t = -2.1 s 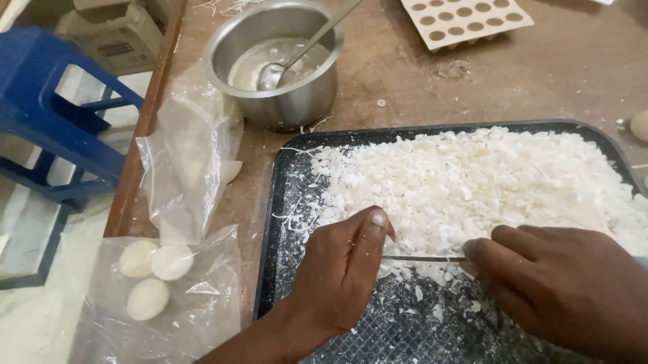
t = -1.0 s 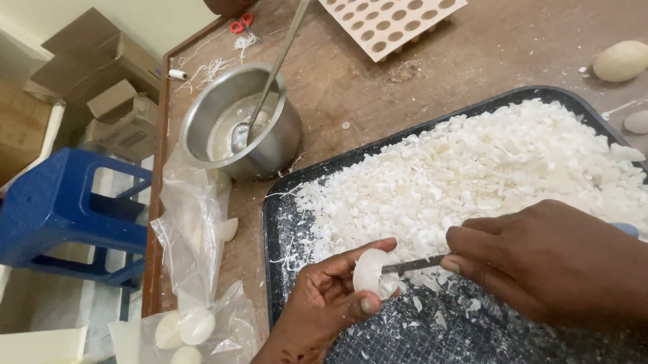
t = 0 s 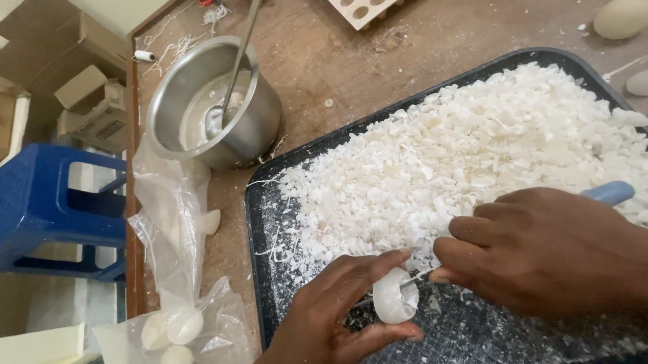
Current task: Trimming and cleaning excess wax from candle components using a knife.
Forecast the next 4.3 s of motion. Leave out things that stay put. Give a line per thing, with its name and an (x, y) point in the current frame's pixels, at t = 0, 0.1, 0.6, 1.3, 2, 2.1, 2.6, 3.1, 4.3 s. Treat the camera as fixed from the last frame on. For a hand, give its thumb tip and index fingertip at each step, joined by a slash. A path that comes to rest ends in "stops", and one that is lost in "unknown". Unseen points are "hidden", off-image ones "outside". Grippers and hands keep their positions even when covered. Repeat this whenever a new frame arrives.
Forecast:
knife with blue and black handle: (486, 248) (480, 251) (486, 268) (479, 215) (487, 241) (476, 248) (472, 208) (498, 246) (540, 148)
white wax candle piece: (395, 296) (397, 304) (398, 299) (348, 258) (360, 259) (367, 264) (309, 245) (291, 247) (409, 284)
left hand: (422, 341)/(404, 256) (423, 341)/(406, 267) (423, 331)/(409, 267) (370, 284)/(350, 221) (362, 288)/(357, 248) (365, 291)/(360, 260) (310, 269)/(304, 227) (291, 267)/(287, 229) (393, 286)/(407, 259)
right hand: (454, 292)/(476, 268) (451, 295)/(472, 273) (439, 289)/(474, 308) (449, 237)/(469, 222) (468, 253)/(462, 222) (457, 266)/(449, 235) (462, 233)/(453, 208) (469, 281)/(481, 261) (524, 171)/(546, 149)

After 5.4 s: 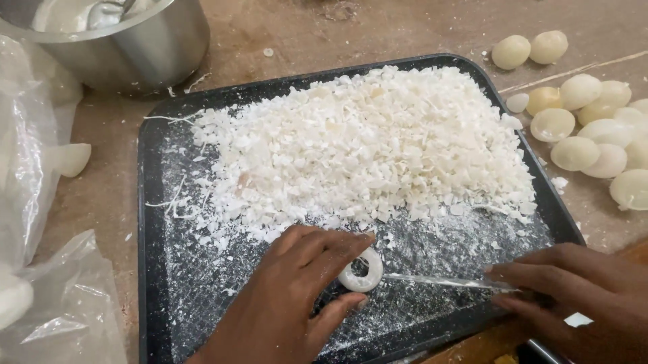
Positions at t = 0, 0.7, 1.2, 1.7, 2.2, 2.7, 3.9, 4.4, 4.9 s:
knife with blue and black handle: (501, 286) (448, 267) (420, 265) (419, 272) (413, 265) (414, 260) (423, 257) (421, 252) (416, 266)
white wax candle piece: (360, 268) (345, 282) (345, 282) (345, 282) (345, 282) (345, 282) (345, 282) (345, 282) (322, 290)
left hand: (364, 306)/(369, 248) (341, 255)/(346, 216) (402, 211)/(371, 143) (401, 216)/(365, 142) (397, 213)/(364, 138) (388, 213)/(359, 141) (393, 216)/(359, 139) (351, 249)/(339, 160) (322, 329)/(336, 271)
right hand: (505, 301)/(500, 272) (445, 294)/(430, 264) (420, 290)/(409, 260) (420, 296)/(404, 261) (417, 285)/(404, 260) (429, 283)/(405, 252) (455, 276)/(468, 248) (453, 272)/(464, 246) (456, 292)/(450, 256)

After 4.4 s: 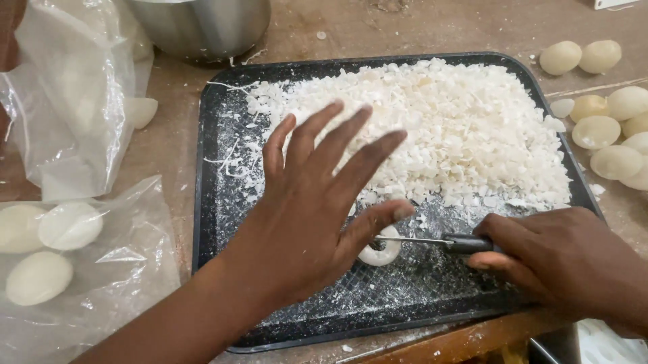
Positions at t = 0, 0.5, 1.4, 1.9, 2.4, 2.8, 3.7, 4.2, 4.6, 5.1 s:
knife with blue and black handle: (448, 243) (441, 254) (510, 264) (498, 261) (490, 258) (474, 258) (473, 269) (470, 268) (466, 268) (460, 270)
white wax candle piece: (378, 245) (360, 255) (355, 253) (354, 253) (355, 252) (354, 252) (353, 253) (355, 251) (353, 250) (352, 246)
left hand: (401, 213)/(397, 134) (357, 289)/(375, 239) (350, 285)/(373, 241) (349, 282)/(373, 242) (357, 286)/(375, 238) (363, 288)/(371, 231) (359, 291)/(368, 237) (362, 287)/(371, 231) (360, 286)/(368, 234) (356, 277)/(364, 230)
right hand: (479, 263)/(491, 242) (480, 281)/(475, 250) (546, 275)/(509, 237) (536, 276)/(495, 246) (490, 291)/(484, 266) (481, 338)/(430, 240) (463, 340)/(419, 260) (448, 315)/(474, 286) (441, 300)/(462, 277) (445, 304)/(462, 275)

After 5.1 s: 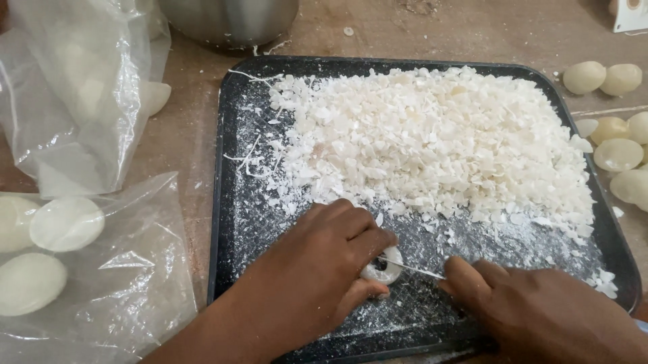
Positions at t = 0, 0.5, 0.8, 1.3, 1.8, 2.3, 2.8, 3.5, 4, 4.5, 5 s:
knife with blue and black handle: (474, 286) (472, 280) (470, 281) (501, 291) (500, 304) (497, 299) (490, 299) (482, 293) (479, 288) (473, 288) (447, 281)
white wax candle piece: (380, 264) (382, 256) (381, 259) (378, 260) (381, 258) (385, 255) (395, 254) (396, 257) (392, 259) stops
left hand: (384, 299)/(393, 247) (385, 292)/(395, 244) (380, 292)/(396, 246) (377, 292)/(406, 245) (381, 292)/(405, 244) (385, 291)/(403, 244) (396, 290)/(410, 243) (397, 298)/(413, 249) (390, 300)/(408, 252) (384, 301)/(403, 253) (388, 295)/(407, 244)
right hand: (458, 320)/(475, 291) (456, 306)/(470, 292) (446, 324)/(467, 304) (489, 361)/(474, 278) (489, 344)/(506, 314) (489, 345)/(500, 302) (497, 353)/(486, 304) (484, 320)/(471, 296) (482, 318)/(475, 301) (478, 320)/(471, 298) (441, 312)/(437, 293)

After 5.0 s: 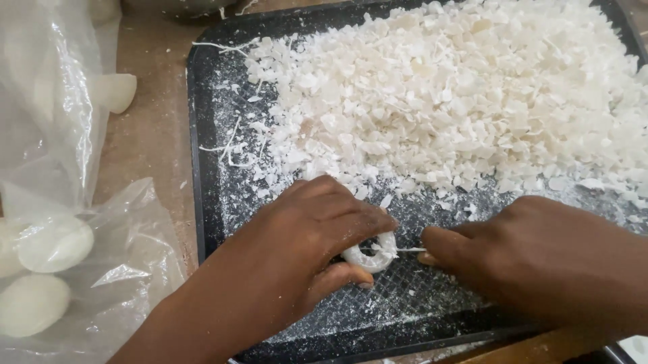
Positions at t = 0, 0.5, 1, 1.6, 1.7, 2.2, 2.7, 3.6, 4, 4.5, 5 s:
knife with blue and black handle: (461, 249) (455, 241) (454, 234) (462, 198) (458, 194) (509, 140) (540, 122) (473, 241) (468, 168) (475, 165) (469, 172)
white wax candle piece: (370, 248) (394, 247) (410, 241) (416, 269) (416, 269) (371, 236) (370, 219) (290, 178) (317, 179) (349, 198) (383, 226)
curved white wax fragment: hidden (411, 221) (441, 214) (350, 240) (351, 244) (353, 261) stops
left hand: (372, 287)/(394, 226) (405, 291)/(393, 216) (395, 273)/(413, 214) (371, 272)/(382, 234) (405, 301)/(405, 252) (367, 257)/(367, 222) (372, 241)/(373, 216) (296, 188)/(312, 146) (311, 187)/(311, 125) (330, 198)/(357, 155) (407, 258)/(395, 195)
right hand: (452, 284)/(449, 262) (443, 278)/(450, 253) (449, 262)/(447, 237) (459, 232)/(463, 209) (466, 228)/(454, 198) (502, 166)/(460, 112) (522, 135)/(484, 84) (501, 244)/(431, 223) (483, 199)/(423, 175) (471, 196)/(421, 150) (476, 199)/(413, 153)

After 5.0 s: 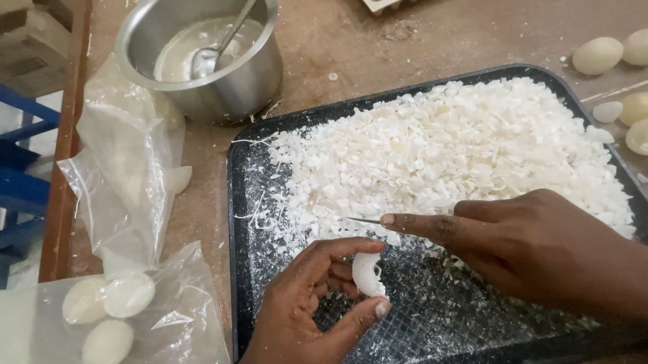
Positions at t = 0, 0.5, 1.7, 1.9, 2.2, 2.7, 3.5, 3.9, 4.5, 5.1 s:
knife with blue and black handle: (446, 231) (439, 247) (453, 237) (442, 244) (437, 245) (439, 247) (456, 233) (461, 239) (450, 243) (458, 236)
white wax candle piece: (367, 275) (367, 266) (413, 262) (404, 266) (407, 267) (409, 247) (410, 256) (430, 266) (420, 268) (416, 258)
left hand: (383, 301)/(375, 250) (377, 281)/(360, 233) (410, 255)/(419, 237) (409, 265)/(419, 244) (407, 259)/(415, 241) (410, 260)/(415, 234) (408, 250)/(418, 231) (417, 258)/(425, 244) (418, 261)/(425, 226) (409, 258)/(408, 228)
right hand: (455, 254)/(398, 217) (459, 261)/(391, 249) (426, 287)/(396, 236) (424, 285)/(389, 253) (426, 284)/(383, 250) (426, 271)/(384, 258) (425, 289)/(406, 243) (433, 296)/(402, 234) (428, 289)/(393, 239) (441, 305)/(385, 219)

